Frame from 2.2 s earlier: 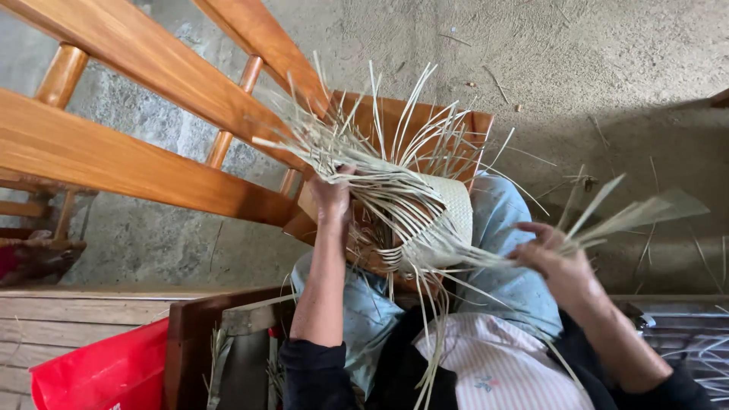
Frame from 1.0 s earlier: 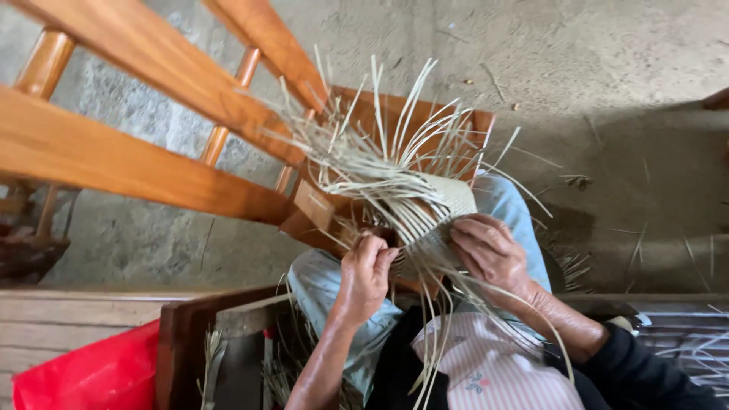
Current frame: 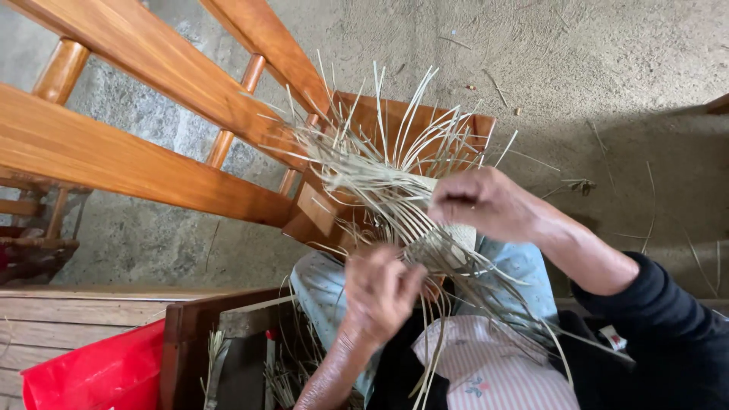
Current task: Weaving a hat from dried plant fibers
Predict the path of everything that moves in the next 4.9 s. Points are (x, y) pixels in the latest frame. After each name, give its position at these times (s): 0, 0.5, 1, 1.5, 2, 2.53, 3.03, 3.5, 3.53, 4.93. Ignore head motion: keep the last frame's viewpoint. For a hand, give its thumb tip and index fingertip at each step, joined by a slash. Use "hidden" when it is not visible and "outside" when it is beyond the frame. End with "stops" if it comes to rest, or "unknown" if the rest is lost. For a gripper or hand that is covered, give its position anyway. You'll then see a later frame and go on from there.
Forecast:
left hand: (421, 264)/(403, 264) (443, 209)/(440, 210) (401, 241)/(385, 249) (397, 244)/(385, 256) (399, 246)/(384, 254) (388, 248)/(374, 258) (387, 250)/(375, 256) (393, 253)/(376, 257) (393, 252)/(376, 257) (399, 237)/(395, 240)
right hand: (440, 216)/(437, 218) (455, 225)/(462, 178) (450, 225)/(441, 208) (459, 223)/(447, 207) (399, 200)/(390, 159) (414, 150)/(418, 138) (503, 160)/(485, 169) unknown

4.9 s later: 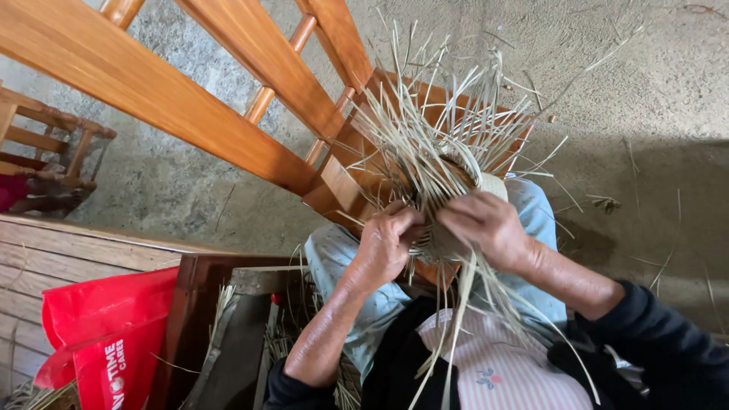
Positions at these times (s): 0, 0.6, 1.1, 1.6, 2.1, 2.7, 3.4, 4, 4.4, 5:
left hand: (428, 228)/(424, 230) (424, 228)/(424, 218) (426, 223)/(422, 227) (434, 224)/(420, 220) (429, 223)/(405, 227) (438, 217)/(426, 218) (447, 211)/(421, 204) (451, 210)/(437, 167) (459, 210)/(429, 158) (461, 210)/(430, 157)
right hand: (446, 230)/(441, 217) (426, 224)/(444, 207) (444, 230)/(450, 225) (441, 232)/(452, 221) (434, 201)/(445, 193) (451, 194)/(444, 189) (449, 196)/(451, 193) (453, 208)/(456, 199) (468, 232)/(467, 215) (482, 210)/(473, 206)

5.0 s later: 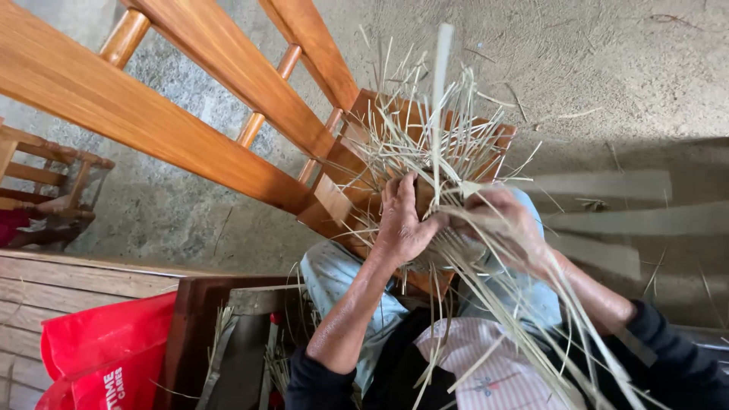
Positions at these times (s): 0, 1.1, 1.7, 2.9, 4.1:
left hand: (451, 221)/(418, 173) (457, 218)/(442, 184) (454, 216)/(445, 189) (455, 216)/(455, 194) (479, 247)/(464, 215)
right hand: (472, 220)/(463, 216) (472, 204)/(464, 197) (478, 207)/(466, 186) (476, 194)/(473, 188) (456, 203)/(460, 197)

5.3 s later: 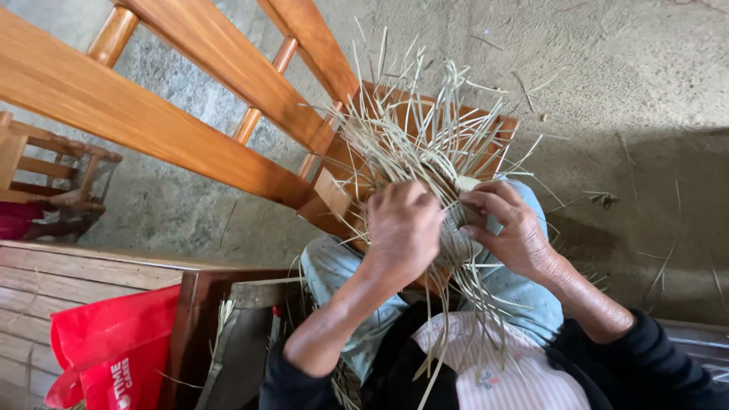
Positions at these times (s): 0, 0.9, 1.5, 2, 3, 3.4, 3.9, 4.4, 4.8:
partly woven straw hat with loose fibers: (445, 212) (437, 219) (439, 213) (439, 217) (435, 214) stops
left hand: (437, 212)/(434, 213) (407, 239)/(399, 244) (412, 234)/(408, 238) (410, 236)/(404, 241) (412, 236)/(405, 240) (413, 237)/(403, 239) (414, 230)/(406, 233) stops
right hand: (461, 231)/(463, 198) (487, 236)/(489, 234) (463, 263)/(470, 200) (484, 260)/(494, 188) (423, 199)/(420, 198) (399, 218)/(415, 204) (423, 221)/(432, 209) (427, 234)/(428, 221) (412, 211)/(414, 207)

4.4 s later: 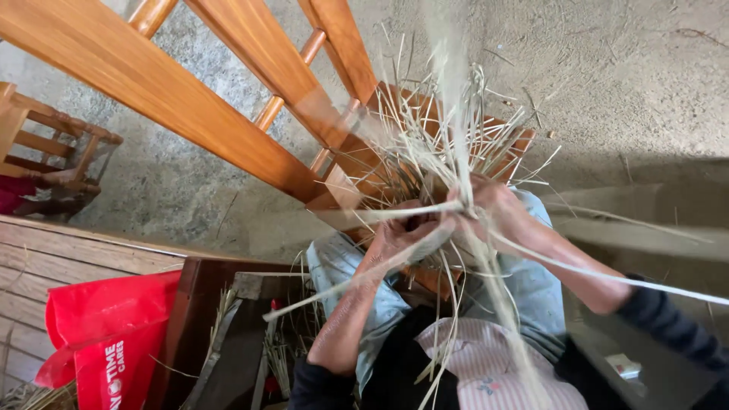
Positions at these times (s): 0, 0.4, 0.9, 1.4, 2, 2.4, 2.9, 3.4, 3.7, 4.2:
partly woven straw hat with loose fibers: (452, 210) (455, 213) (458, 211) (461, 210) (463, 210) (463, 210) (462, 211) (463, 218) stops
left hand: (441, 220)/(423, 233) (440, 224)/(426, 232) (444, 222)/(427, 231) (449, 223)/(428, 227) (463, 216)/(438, 226) (459, 217)/(441, 225) (467, 216)/(444, 219) (475, 219)/(435, 176) (475, 216)/(447, 172) (471, 223)/(446, 166)
right hand: (446, 231)/(448, 218) (436, 205)/(439, 202) (453, 236)/(458, 234) (476, 206)/(463, 210) (476, 218)/(475, 218) (453, 206)/(460, 198) (476, 219)/(474, 220) (461, 207)/(465, 202) (462, 222)/(464, 215) (470, 219)/(466, 215)

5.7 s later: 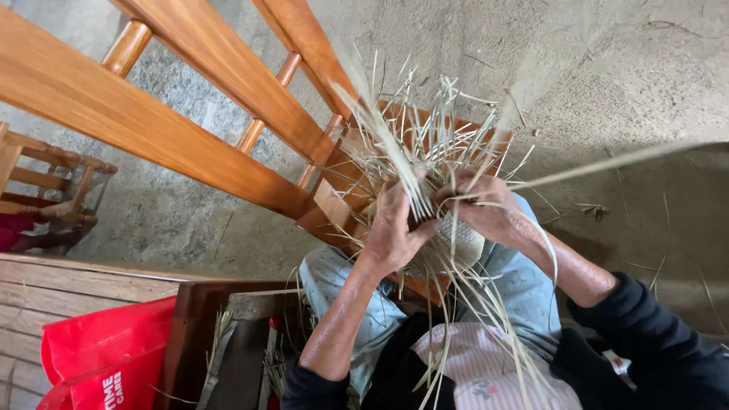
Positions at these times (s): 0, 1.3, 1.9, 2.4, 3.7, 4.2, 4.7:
left hand: (443, 222)/(421, 165) (444, 226)/(423, 193) (437, 214)/(422, 185) (456, 221)/(423, 167) (448, 210)/(434, 184) (447, 208)/(434, 191) (443, 208)/(435, 191)
right hand: (445, 202)/(450, 206) (437, 218)/(432, 213) (453, 241)/(450, 236) (433, 199)/(437, 185) (448, 191)/(451, 188) (448, 190)/(450, 194) (453, 201)/(456, 207)

